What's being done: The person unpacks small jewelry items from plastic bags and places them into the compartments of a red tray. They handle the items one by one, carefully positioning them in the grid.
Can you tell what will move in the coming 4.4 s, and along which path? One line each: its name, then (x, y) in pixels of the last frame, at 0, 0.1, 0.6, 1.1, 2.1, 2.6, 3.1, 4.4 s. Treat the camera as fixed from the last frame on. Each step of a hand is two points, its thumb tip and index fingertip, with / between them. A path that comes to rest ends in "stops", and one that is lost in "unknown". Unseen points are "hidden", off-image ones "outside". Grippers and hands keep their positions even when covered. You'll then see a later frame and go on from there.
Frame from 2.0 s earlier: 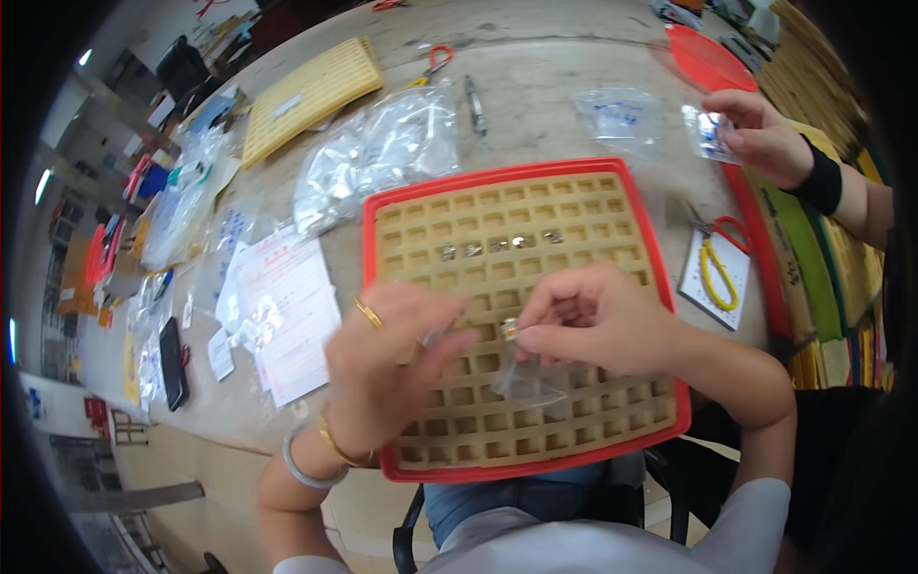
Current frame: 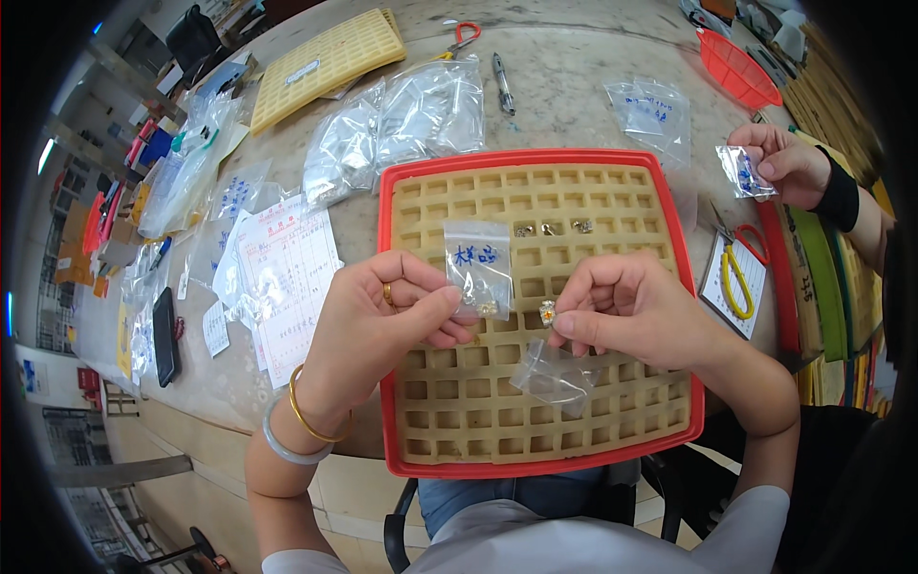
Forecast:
small zip bag with two large blue characters: (478, 270) (478, 269) (474, 265) (481, 272) (459, 317) (461, 318) (460, 321) (426, 265)
silver pendant with yellow stone: hidden (547, 311) (545, 311) (544, 312) (594, 310) (613, 324) stops
left hand: (450, 289)/(449, 291) (451, 290)/(448, 290) (449, 286)/(444, 281) (448, 287)/(447, 281) (421, 288)/(429, 292) (426, 291)/(443, 282) (434, 310)/(442, 285) (402, 256)/(401, 236)

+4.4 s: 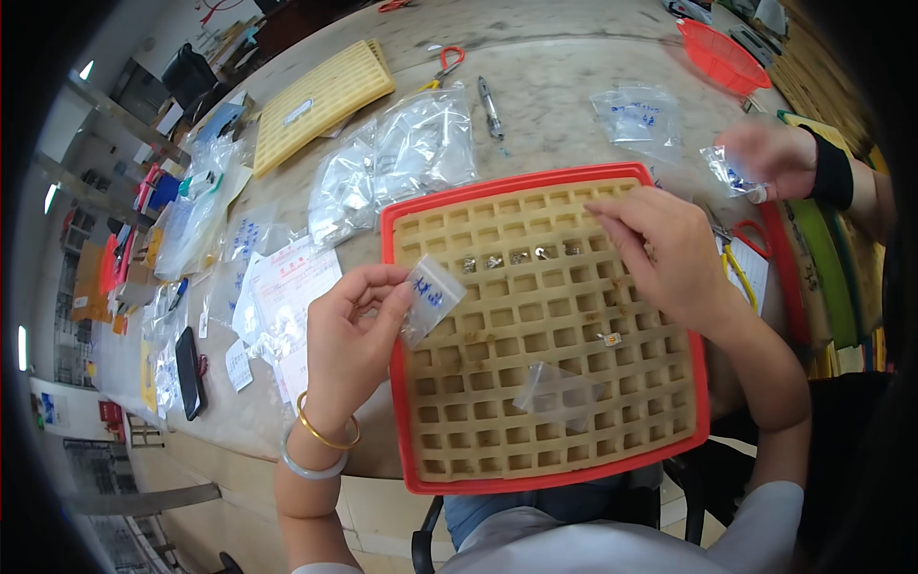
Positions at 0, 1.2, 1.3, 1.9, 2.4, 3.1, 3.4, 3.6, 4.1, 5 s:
small zip bag with two large blue characters: (427, 298) (463, 322) stops
silver pendant with yellow stone: (611, 339) (611, 339) (611, 339) (611, 341) (615, 279) (596, 244) stops
small shiny zip bag with blue writing: (734, 172) (734, 172) (734, 172) (734, 172) (734, 172) (734, 172) (734, 172) (742, 174) (567, 342) (552, 372)
silver pendant with yellow stone: hidden hidden hidden hidden hidden hidden hidden hidden (550, 332) (541, 374)
left hand: (404, 292)/(402, 273) (460, 287)/(471, 268) (460, 285)/(470, 267) (460, 281)/(465, 265) (457, 283)/(462, 268) (456, 284)/(461, 269) (450, 282)/(460, 269) (453, 277)/(461, 265) (521, 341)/(537, 312) (510, 308)/(544, 316)
right hand: (610, 230)/(603, 219) (605, 251)/(601, 242) (607, 248)/(603, 240) (629, 350)/(624, 331) (635, 282)/(633, 273) (687, 206)/(676, 186) (733, 193)/(736, 133) (731, 184)/(734, 148) (578, 324)/(568, 320) (567, 357)/(589, 380)

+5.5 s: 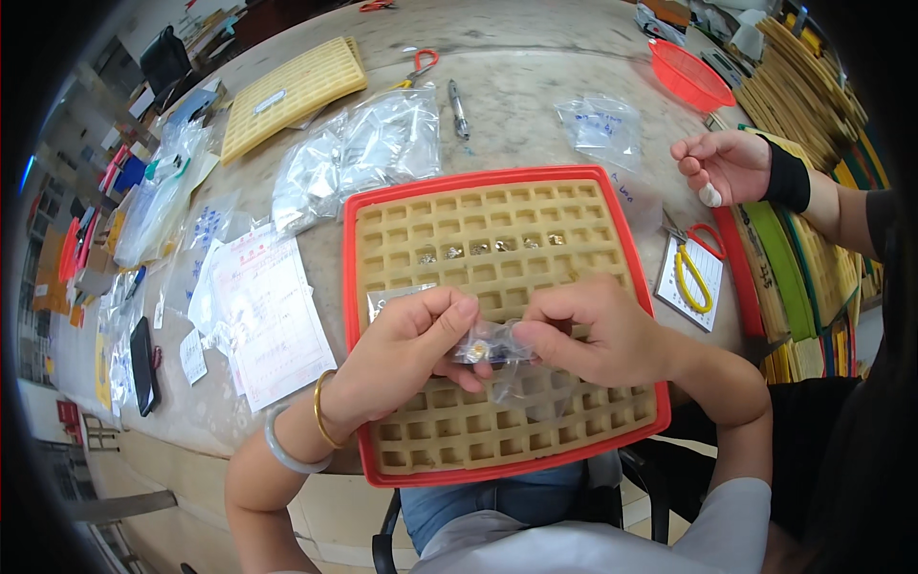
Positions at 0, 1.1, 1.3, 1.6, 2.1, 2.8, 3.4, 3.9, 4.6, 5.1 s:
small shiny zip bag with blue writing: (492, 346) (627, 272) (609, 279) (562, 326) (569, 316) stops
silver pendant with yellow stone: (479, 349) (469, 334) (461, 344) (479, 332) (500, 327) stops
left hand: (470, 300)/(488, 328) (476, 333)/(502, 309) (465, 320)/(482, 297) (464, 307)/(489, 272) (487, 335)/(506, 297) (479, 330)/(489, 313) (476, 327)/(492, 313) (479, 321)/(489, 321) (480, 329)/(493, 315) (480, 333)/(495, 319)
right hand: (523, 335)/(543, 349) (631, 240)/(642, 236) (583, 287)/(578, 276) (525, 336)/(511, 317) (531, 334)/(520, 316) (527, 331)/(521, 331) (529, 330)/(517, 331) (532, 330)/(522, 336) (528, 336)/(530, 328) (528, 334)/(527, 328)

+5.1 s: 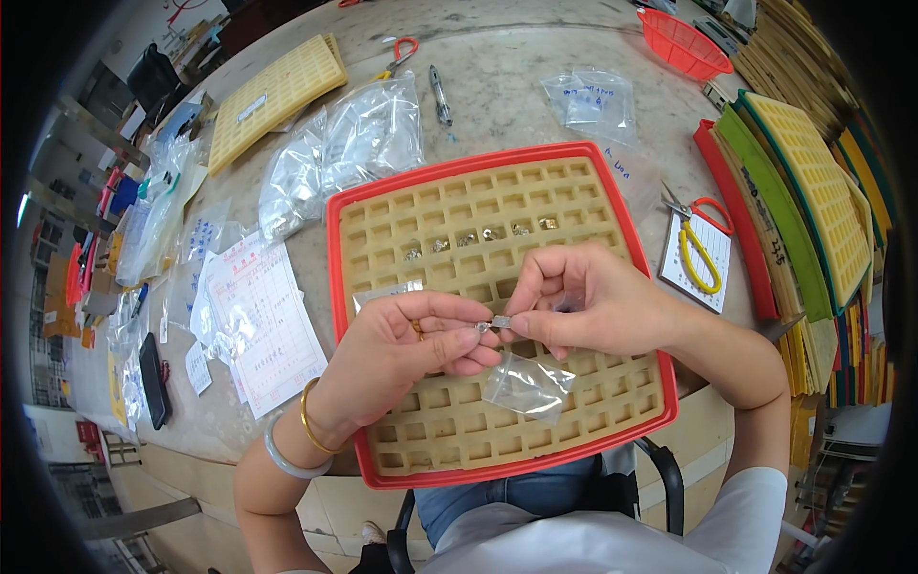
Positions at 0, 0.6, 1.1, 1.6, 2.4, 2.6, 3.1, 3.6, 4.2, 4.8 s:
silver pendant with yellow stone: (496, 323) (494, 326) (483, 331) (469, 316) (457, 304) (473, 301) (482, 298) (484, 296) (483, 292) (477, 293)
left hand: (468, 331)/(485, 314) (465, 324)/(482, 312) (463, 324)/(472, 305) (448, 307)/(463, 288) (444, 290)/(459, 274) (457, 286)/(472, 272) (463, 284)/(481, 269) (465, 283)/(483, 269) (468, 273)/(487, 262) (458, 283)/(474, 263)
right hand: (518, 330)/(518, 323) (519, 335)/(519, 327) (520, 342)/(511, 325) (516, 333)/(501, 314) (527, 337)/(521, 332) (537, 337)/(530, 331) (540, 331)/(535, 324) (549, 318)/(536, 310) (171, 359)/(156, 346) (537, 253)/(527, 249)

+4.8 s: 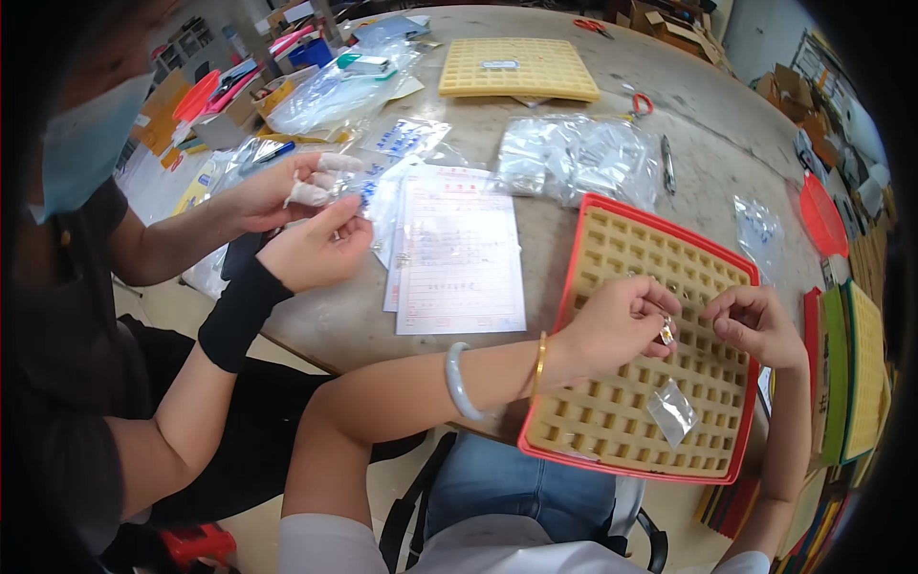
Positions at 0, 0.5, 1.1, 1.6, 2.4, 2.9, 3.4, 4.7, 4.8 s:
silver pendant with yellow stone: (667, 331) (662, 350) (682, 359) (655, 365) (648, 369) (656, 360) stops
left hand: (664, 318)/(672, 310) (664, 340)/(671, 320) (669, 373)/(680, 347) (666, 352)/(671, 332) (662, 359)/(669, 326) (662, 372)/(671, 336) (662, 367)/(672, 345) stops
right hand: (719, 325)/(710, 320) (687, 379)/(690, 362) (677, 386)/(682, 373) (686, 377)/(676, 376) (681, 384)/(667, 379) (688, 370)/(671, 369) stops

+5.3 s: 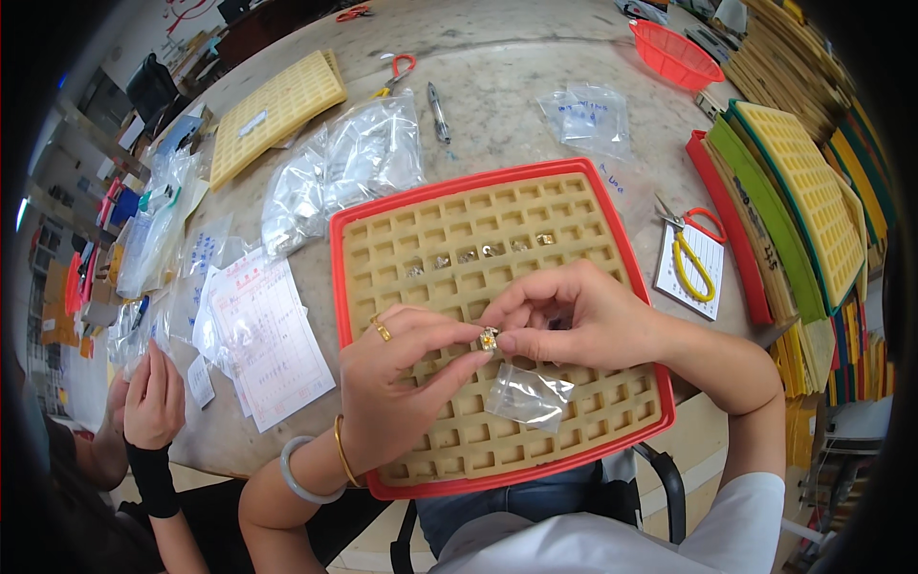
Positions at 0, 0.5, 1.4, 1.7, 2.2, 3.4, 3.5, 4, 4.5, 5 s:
empty clear zip bag: (529, 397) (529, 397) (529, 397) (529, 397) (529, 397) (518, 369) (536, 380) (504, 359) (615, 181) (620, 182)
small shiny zip bag with blue writing: (558, 321) (559, 322) (560, 321) (562, 321) (565, 307) (575, 354) (568, 355) (529, 357) (623, 176) (627, 179)
silver pendant with yellow stone: (489, 340) (492, 342) (491, 342) hidden hidden (173, 299) stops
left hand: (473, 360)/(469, 334) (480, 359)/(481, 333) (477, 357)/(475, 331) (480, 362)/(477, 342) (473, 349)/(469, 333) (483, 370)/(481, 362) (498, 386)/(491, 377) (478, 376)/(470, 338) (477, 360)/(478, 332) (470, 356)/(472, 341)
right hand: (509, 345)/(492, 331) (508, 345)/(494, 334) (508, 345)/(494, 334) (512, 346)/(494, 334) (512, 326)/(500, 314) (537, 309)/(530, 295) (522, 313)/(519, 306) (518, 368)/(490, 328) (631, 184)/(636, 162) (634, 193)/(633, 159)

